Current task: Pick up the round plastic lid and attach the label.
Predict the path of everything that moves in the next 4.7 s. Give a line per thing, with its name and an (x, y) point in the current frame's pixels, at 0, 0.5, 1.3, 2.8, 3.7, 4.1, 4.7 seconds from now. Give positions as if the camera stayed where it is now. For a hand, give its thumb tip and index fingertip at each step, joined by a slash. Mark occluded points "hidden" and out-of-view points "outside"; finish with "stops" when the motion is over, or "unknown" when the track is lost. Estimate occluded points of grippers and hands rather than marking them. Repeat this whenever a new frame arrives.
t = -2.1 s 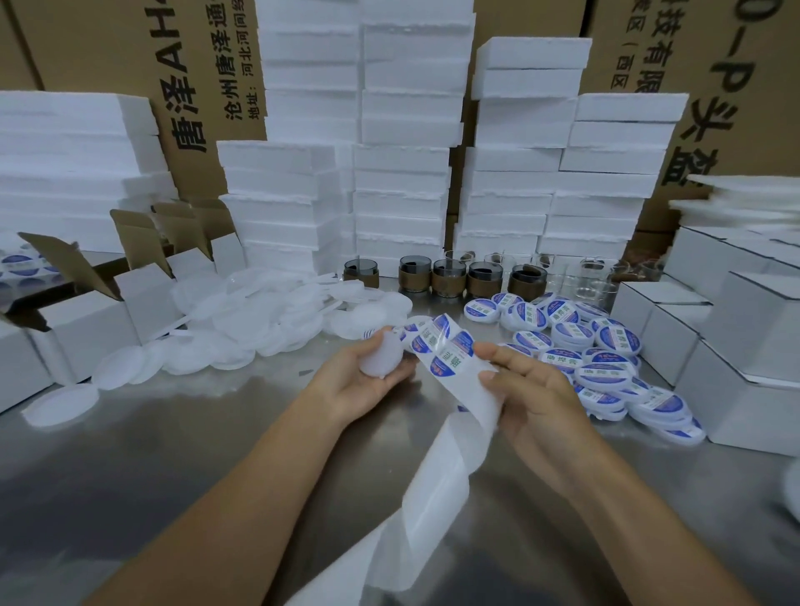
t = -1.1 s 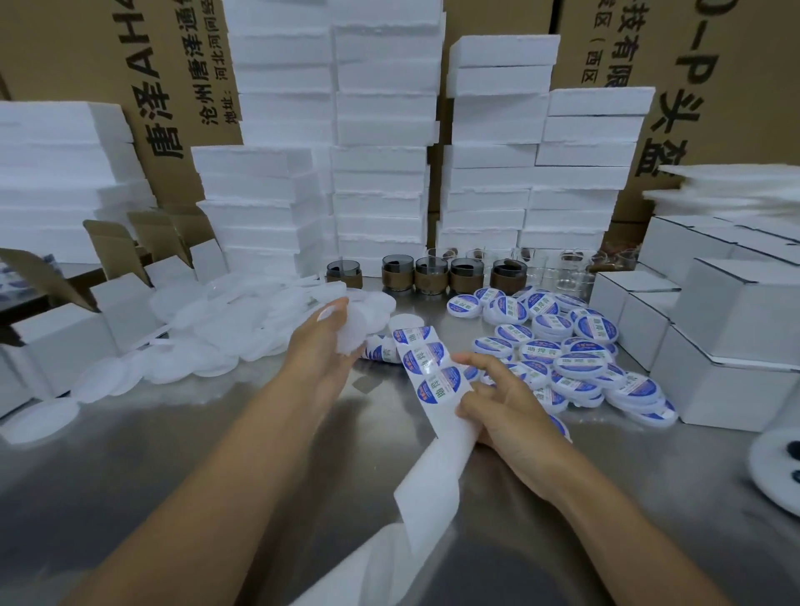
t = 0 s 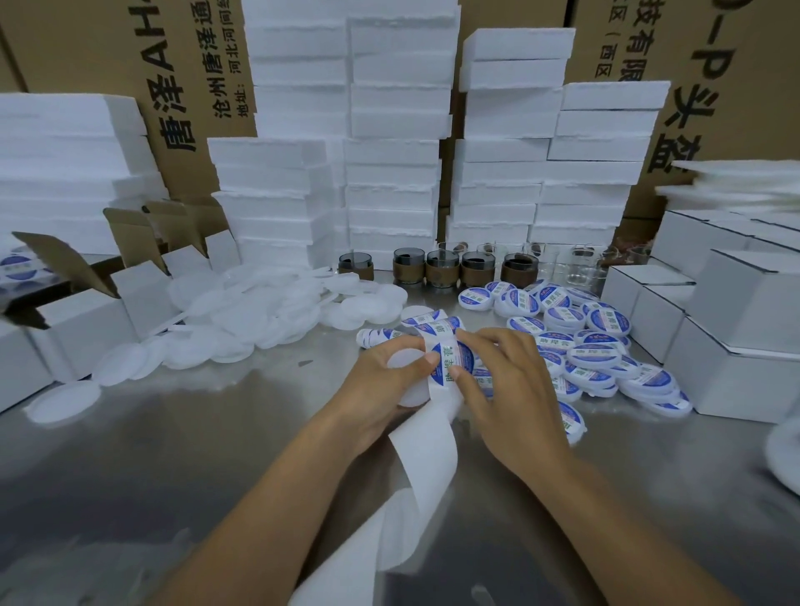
white label backing strip with roll: (428, 431) (436, 436) (415, 431) (423, 464) stops
round plastic lid: (409, 376) (408, 375) (385, 356) (427, 355) (433, 357) (436, 361) (442, 366)
round blue and white label: (450, 361) (452, 368) (444, 365) (428, 356) (433, 357) (436, 361) (442, 366)
left hand: (438, 354)/(436, 350) (433, 342)/(438, 350) (418, 339)/(418, 346) (388, 304)/(446, 325) (435, 357)/(457, 325) (443, 344)/(462, 325) (444, 328)/(464, 328)
right hand: (454, 363)/(459, 326) (456, 373)/(458, 345) (469, 357)/(459, 359) (437, 352)/(439, 358) (441, 354)/(443, 360) (443, 353)/(453, 359) (449, 343)/(440, 364)

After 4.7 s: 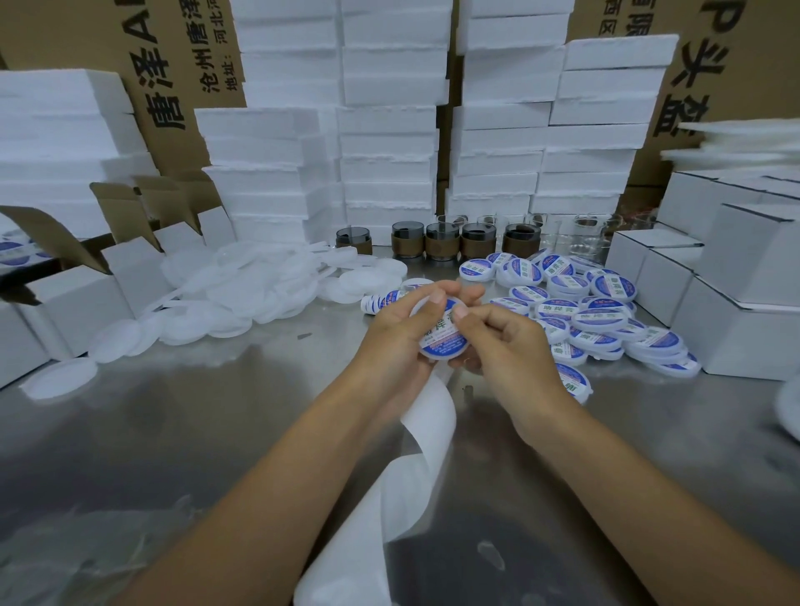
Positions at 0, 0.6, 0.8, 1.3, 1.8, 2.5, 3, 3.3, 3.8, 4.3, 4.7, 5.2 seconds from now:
white label backing strip with roll: (431, 419) (431, 419) (431, 419) (431, 419) (431, 419) (431, 419) (431, 419) (431, 419) (431, 419) (431, 419) (405, 360) (415, 378)
round plastic lid: (444, 329) (466, 318) (469, 317) (450, 306) hidden hidden hidden hidden hidden hidden hidden hidden
round plastic lid: hidden hidden hidden hidden hidden hidden (338, 269) (421, 281) (412, 314) (357, 315) (369, 331) (374, 327)
round blue and white label: (444, 329) (466, 318) (469, 317) (450, 306) hidden hidden hidden hidden hidden hidden hidden hidden
round blue and white label: hidden hidden hidden hidden (432, 292) (432, 292) (432, 292) (432, 292) (432, 292) (432, 292) (423, 309) (426, 334)
left hand: (445, 290)/(466, 288) (461, 317)/(469, 305) (479, 338)/(471, 307) (447, 313)/(446, 294) (335, 298)/(342, 287) (267, 310)/(269, 310) (330, 275)/(341, 280) (396, 284)/(415, 283) (432, 295)/(444, 294) (366, 292)/(372, 280) (387, 304)/(392, 302) (408, 317)/(392, 297)
right hand: (450, 305)/(441, 326) (476, 293)/(469, 304) (480, 293)/(472, 308) (455, 316)/(465, 300) (578, 303)/(587, 279) (559, 305)/(555, 306) (538, 305)/(536, 300) (448, 316)/(448, 288) (427, 321)/(425, 309) (455, 279)/(469, 270) (431, 298)/(440, 283) (420, 332)/(428, 307)

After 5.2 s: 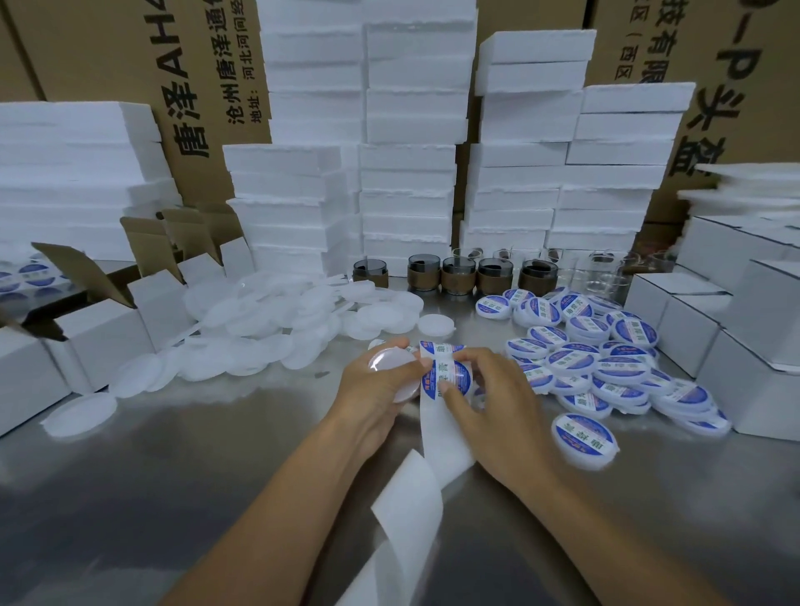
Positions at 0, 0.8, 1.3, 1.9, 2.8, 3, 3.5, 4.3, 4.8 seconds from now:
white label backing strip with roll: (444, 444) (441, 451) (440, 445) (426, 445) (432, 482) stops
round plastic lid: (395, 372) (399, 373) (389, 370) (378, 353) (434, 367) (435, 370) (440, 372) (444, 376) (450, 381)
round blue and white label: (446, 380) (444, 385) (437, 384) (501, 344) (434, 367) (435, 370) (440, 372) (444, 376) (450, 380)
left hand: (429, 363)/(413, 342) (435, 356)/(425, 339) (420, 351)/(400, 336) (396, 316)/(394, 321) (401, 316)/(456, 335) (465, 348)/(462, 334) (450, 349)/(464, 334) (454, 356)/(470, 342) (452, 345)/(475, 340)
right hand: (442, 380)/(450, 353) (439, 378)/(447, 361) (457, 389)/(452, 379) (511, 351)/(514, 351) (442, 363)/(443, 367) (445, 361)/(447, 369) (447, 364)/(451, 373) (453, 364)/(464, 377) (454, 359)/(483, 339)

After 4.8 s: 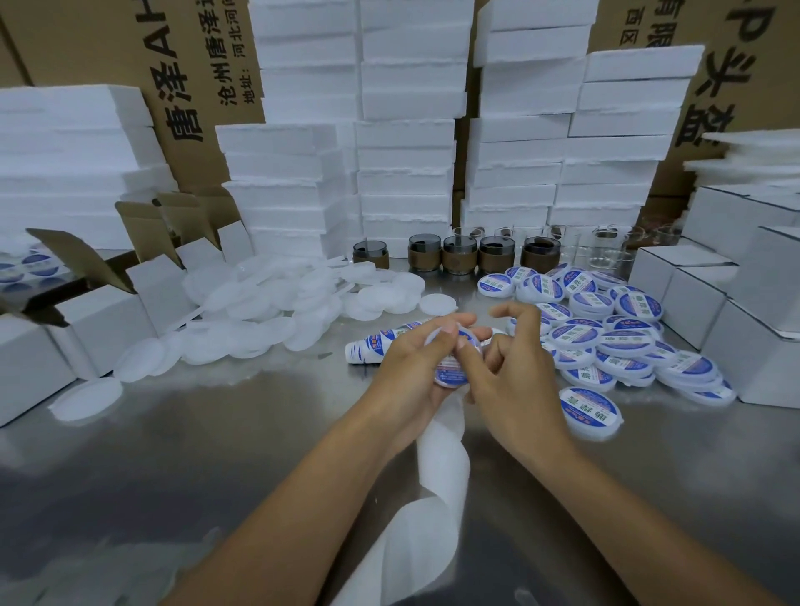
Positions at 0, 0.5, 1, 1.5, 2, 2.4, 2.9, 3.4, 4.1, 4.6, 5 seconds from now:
round plastic lid: (452, 356) (448, 351) (435, 350) (466, 332) (463, 330) (459, 322) (542, 326) hidden hidden hidden hidden
round plastic lid: hidden hidden hidden hidden hidden hidden hidden hidden (326, 322) (344, 325) (341, 329)
round blue and white label: (452, 356) (448, 351) (435, 350) (466, 332) (463, 330) (459, 322) (542, 326) hidden hidden hidden hidden
left hand: (454, 321)/(477, 316) (456, 321)/(472, 311) (455, 323)/(457, 308) (458, 336)/(457, 314) (471, 346)/(461, 317) (455, 333)/(455, 311) (372, 308)/(374, 291) (317, 339)/(305, 316) (327, 332)/(322, 324) (341, 331)/(324, 300) (352, 336)/(324, 317)
right hand: (456, 334)/(485, 313) (458, 327)/(459, 326) (441, 350)/(452, 327) (469, 334)/(482, 316) (472, 331)/(477, 315) (465, 336)/(478, 303) (555, 330)/(554, 298) (540, 330)/(542, 304) (516, 339)/(508, 317) (514, 344)/(504, 320) (511, 346)/(500, 326)

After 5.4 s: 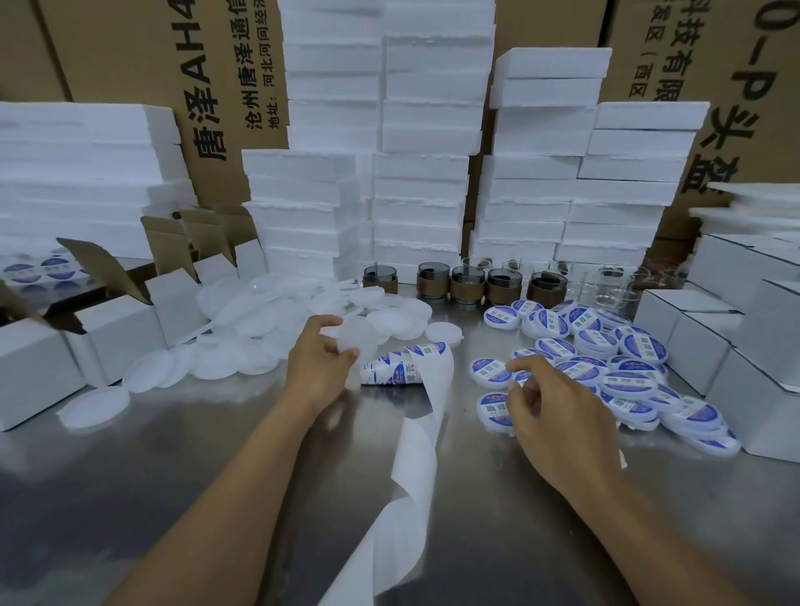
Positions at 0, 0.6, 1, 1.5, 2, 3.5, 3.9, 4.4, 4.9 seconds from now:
white label backing strip with roll: (418, 446) (418, 446) (418, 446) (418, 438) (475, 434) (502, 478) (482, 478) (470, 469) (467, 463)
round plastic lid: (356, 339) (462, 361) (421, 363) (384, 375) (388, 380) (401, 374) (416, 377) (426, 377) (404, 369)
round blue and white label: (428, 350) hidden hidden hidden (446, 356) (484, 411) (468, 408) (463, 397) (458, 406)
left hand: (354, 346)/(343, 322) (456, 366)/(460, 337) (433, 343)/(440, 334) (395, 358)/(402, 351) (398, 363)/(410, 357) (423, 363)/(423, 356) (454, 380)/(439, 353) (462, 379)/(448, 353) (439, 369)/(426, 343)
right hand: (516, 380)/(507, 360) (470, 366)/(460, 365) (467, 363)/(460, 363) (435, 341)/(433, 345) (462, 353)/(459, 321) (492, 412)/(480, 370) (464, 405)/(479, 362) (469, 410)/(478, 382) (481, 406)/(473, 401)

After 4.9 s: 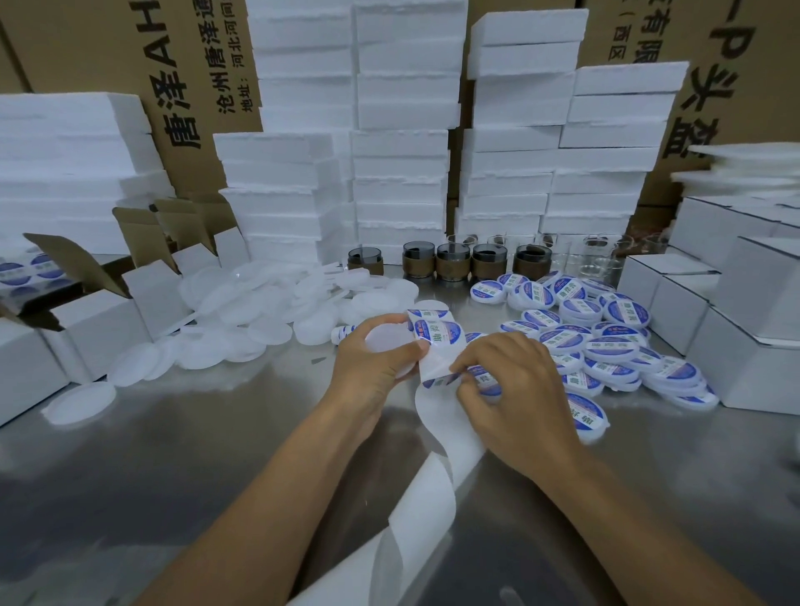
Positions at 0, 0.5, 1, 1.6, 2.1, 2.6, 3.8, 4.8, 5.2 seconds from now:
white label backing strip with roll: (452, 431) (453, 421) (416, 459) stops
round plastic lid: (390, 346) (381, 342) (417, 337) (441, 350) (444, 354) (446, 357) (445, 351) (447, 353) (476, 350)
round blue and white label: (444, 379) (501, 339) (454, 345) (444, 350) (446, 354) (448, 357) (445, 351) (447, 353) (476, 350)
left hand: (425, 344)/(410, 319) (409, 326)/(392, 315) (383, 290)/(433, 304) (399, 297)/(460, 321) (450, 365)/(468, 323) (442, 364)/(472, 328) (451, 332)/(469, 314) (450, 326)/(471, 317) (469, 351)/(472, 332)
right hand: (466, 377)/(458, 372) (521, 335)/(511, 339) (461, 342)/(465, 347) (455, 347)/(457, 347) (458, 351)/(458, 353) (461, 354)/(463, 356) (450, 359)/(473, 297) (449, 354)/(457, 347) (488, 328)/(485, 340)

